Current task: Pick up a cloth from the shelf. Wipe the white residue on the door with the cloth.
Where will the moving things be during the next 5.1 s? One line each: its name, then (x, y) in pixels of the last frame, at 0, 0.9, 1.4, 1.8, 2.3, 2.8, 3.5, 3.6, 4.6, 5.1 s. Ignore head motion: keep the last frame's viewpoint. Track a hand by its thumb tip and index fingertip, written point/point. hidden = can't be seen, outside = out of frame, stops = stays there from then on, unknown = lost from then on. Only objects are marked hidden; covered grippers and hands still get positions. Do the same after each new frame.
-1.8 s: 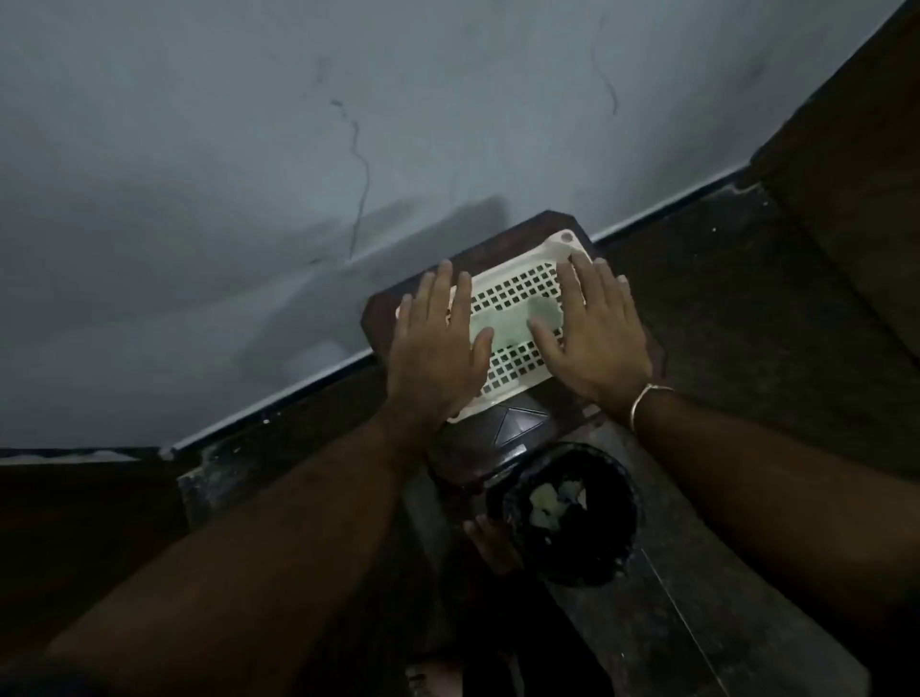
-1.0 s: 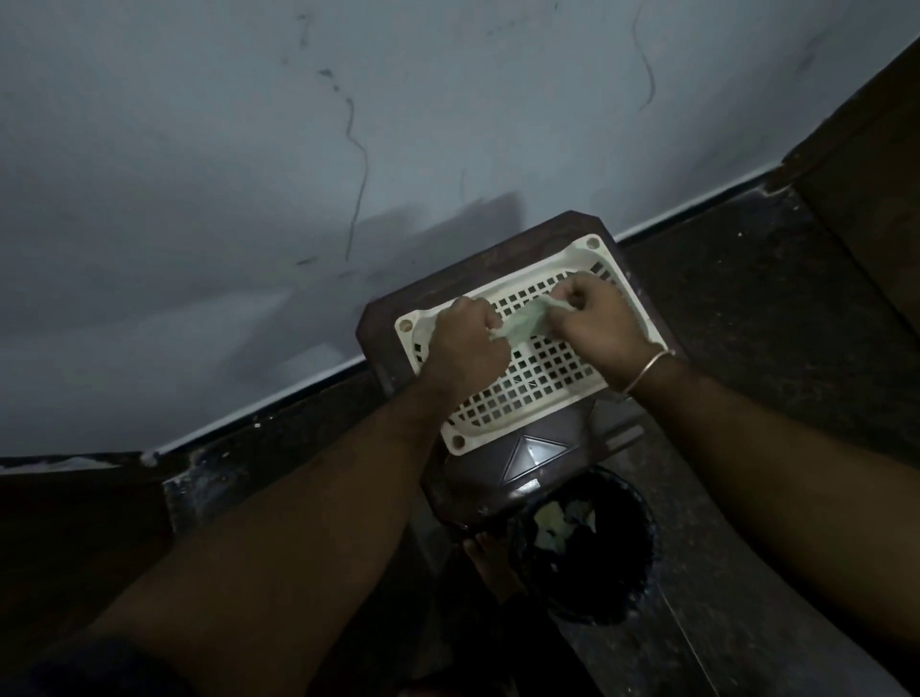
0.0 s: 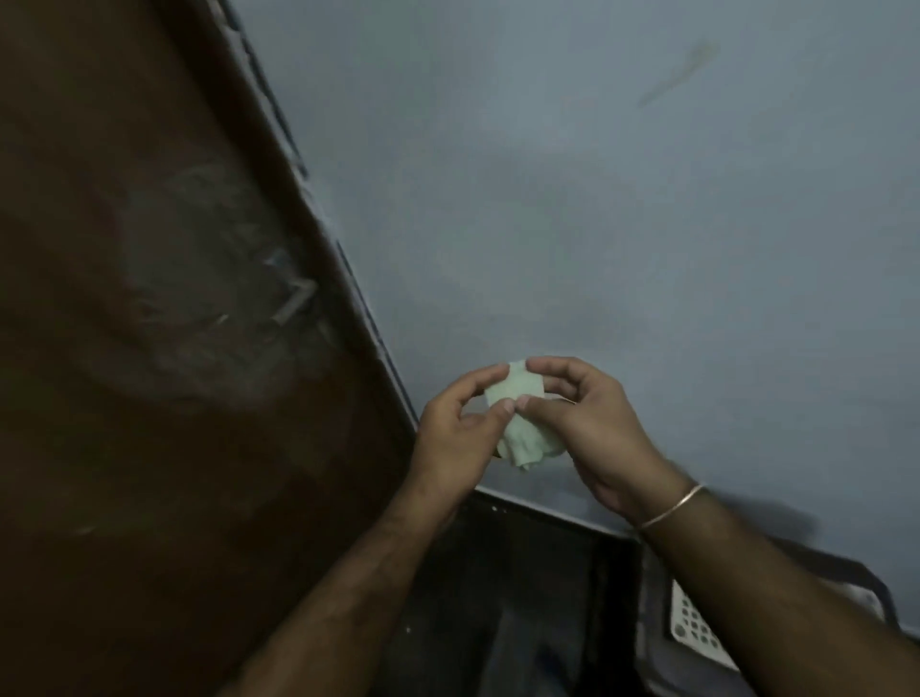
small light green cloth: (525, 418) (199, 293) (240, 169) (188, 153) (187, 146) (164, 148) (95, 208) (108, 260) hidden hidden
left hand: (511, 400)/(508, 358) (185, 270)/(174, 260) (151, 185)/(151, 138) (118, 168)/(123, 124) (111, 158)/(129, 116) (106, 156)/(123, 117) (66, 190)/(84, 150) (65, 195)/(85, 154) unknown
right hand: (518, 399)/(524, 361) (191, 273)/(209, 257) (232, 173)/(237, 168) (191, 175)/(189, 157) (191, 165)/(182, 144) (185, 168)/(167, 149) (122, 218)/(106, 208) (120, 266)/(107, 261) unknown

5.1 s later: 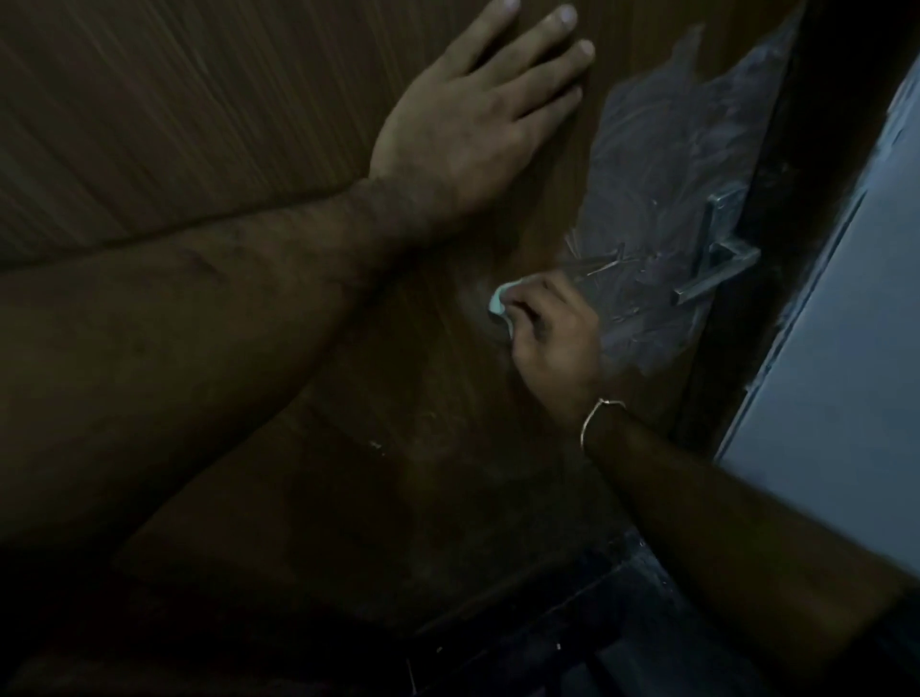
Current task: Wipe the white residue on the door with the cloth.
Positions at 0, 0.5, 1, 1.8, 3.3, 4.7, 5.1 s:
small light green cloth: hidden hidden (493, 323) (516, 321) (537, 378) hidden hidden

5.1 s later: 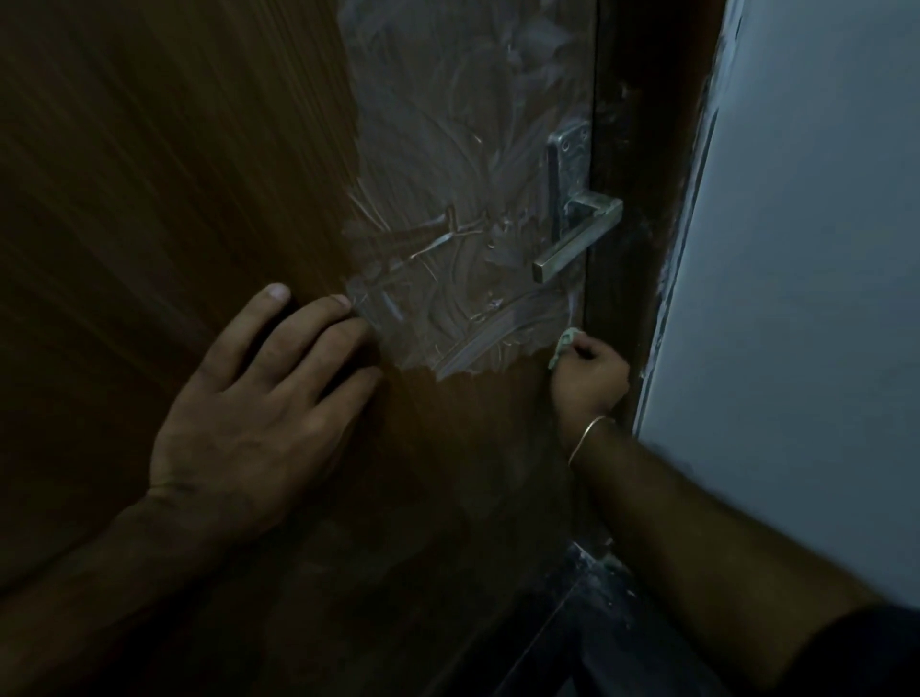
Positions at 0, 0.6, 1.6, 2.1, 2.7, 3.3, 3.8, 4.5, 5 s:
small light green cloth: hidden (471, 388) (355, 212) (352, 194) outside outside outside outside outside

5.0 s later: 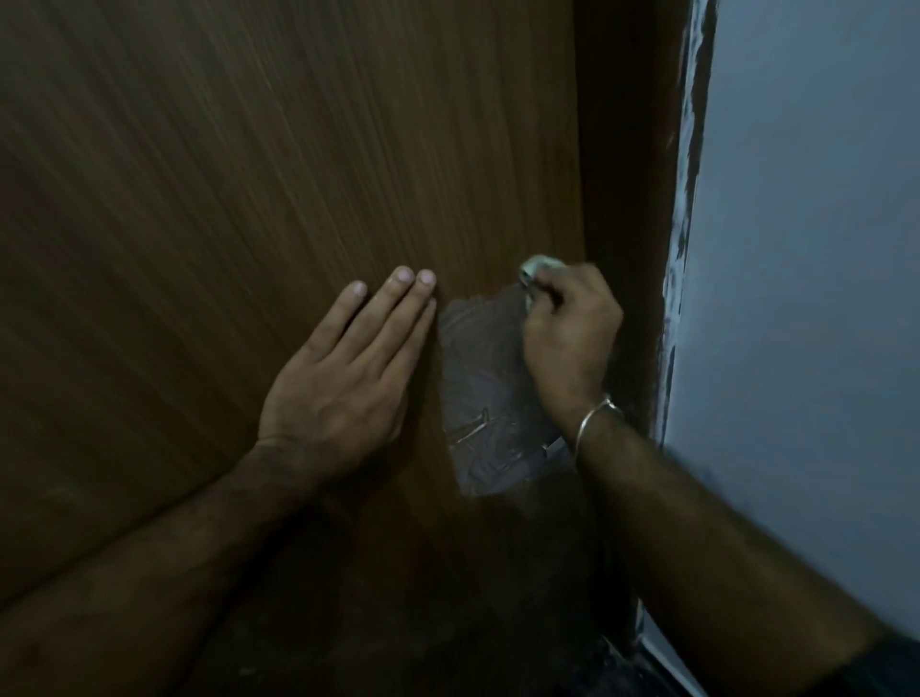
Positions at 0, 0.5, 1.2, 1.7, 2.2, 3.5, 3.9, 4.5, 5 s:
small light green cloth: (536, 272) (472, 288) (471, 392) (528, 444) (536, 497) (544, 541) (549, 537) (530, 563) (566, 429)
left hand: (413, 367)/(423, 288) (405, 359)/(416, 287) (459, 400)/(451, 360) (513, 441)/(535, 439) (491, 476)/(505, 462) (540, 548)/(521, 463) (534, 524)/(514, 471) (551, 533)/(532, 499) (494, 404)/(502, 388)
right hand: (540, 293)/(534, 274) (480, 305)/(470, 288) (475, 385)/(476, 367) (550, 471)/(542, 463) (584, 521)/(590, 506) (555, 556)/(545, 474) (541, 527)/(537, 477) (532, 534)/(526, 496) (584, 416)/(584, 401)

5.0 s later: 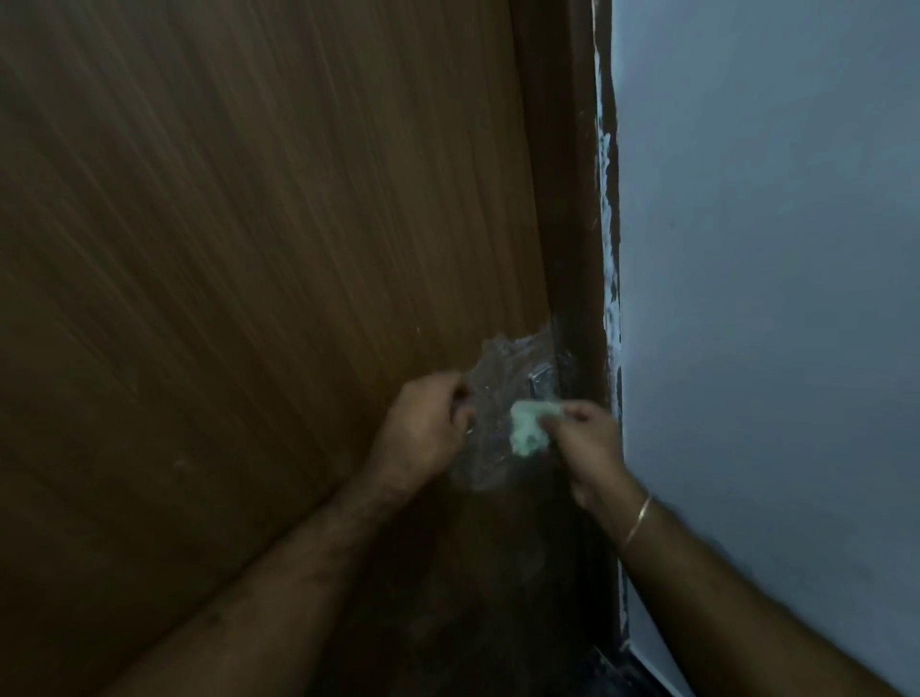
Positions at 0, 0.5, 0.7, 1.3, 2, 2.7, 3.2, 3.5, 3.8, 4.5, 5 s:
small light green cloth: (530, 427) (524, 335) (517, 350) (541, 326) (505, 334) (465, 385) (448, 429) (455, 429) (464, 414) (479, 479) (536, 469)
left hand: (474, 406)/(480, 395) (432, 346)/(456, 296) (440, 340)/(458, 294) (442, 338)/(458, 293) (439, 342)/(459, 296) (431, 369)/(456, 327) (434, 376)/(448, 343) (437, 401)/(454, 366) (445, 400)/(456, 366) (451, 405)/(459, 374) (453, 410)/(461, 378)
right hand: (543, 417)/(544, 406) (521, 343)/(520, 334) (518, 353)/(515, 341) (543, 349)/(546, 332) (502, 349)/(498, 336) (461, 392)/(456, 382) (455, 440)/(449, 431) (459, 440)/(455, 428) (466, 426)/(464, 411) (476, 482)/(476, 473) (529, 477)/(533, 465)

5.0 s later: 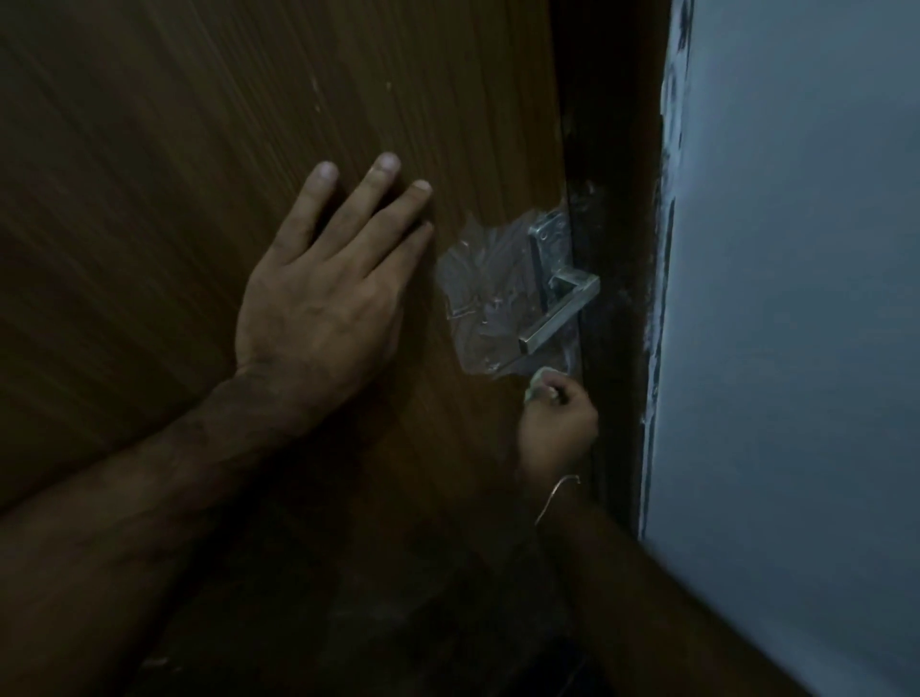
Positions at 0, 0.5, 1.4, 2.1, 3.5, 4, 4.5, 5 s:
small light green cloth: (542, 382) (554, 373) (562, 355) (531, 372) (450, 296) (480, 235) (485, 208) (544, 111)
left hand: (407, 271)/(416, 216) (408, 266)/(416, 215) (405, 259)/(410, 217) (410, 265)/(413, 222) (400, 273)/(406, 226) (396, 286)/(411, 230) (405, 290)/(413, 230) (393, 286)/(412, 227)
right hand: (534, 395)/(537, 377) (546, 387)/(551, 368) (564, 360)/(570, 342) (521, 386)/(522, 368) (443, 332)/(434, 295) (487, 253)/(474, 232) (505, 221)/(491, 198) (551, 144)/(549, 114)

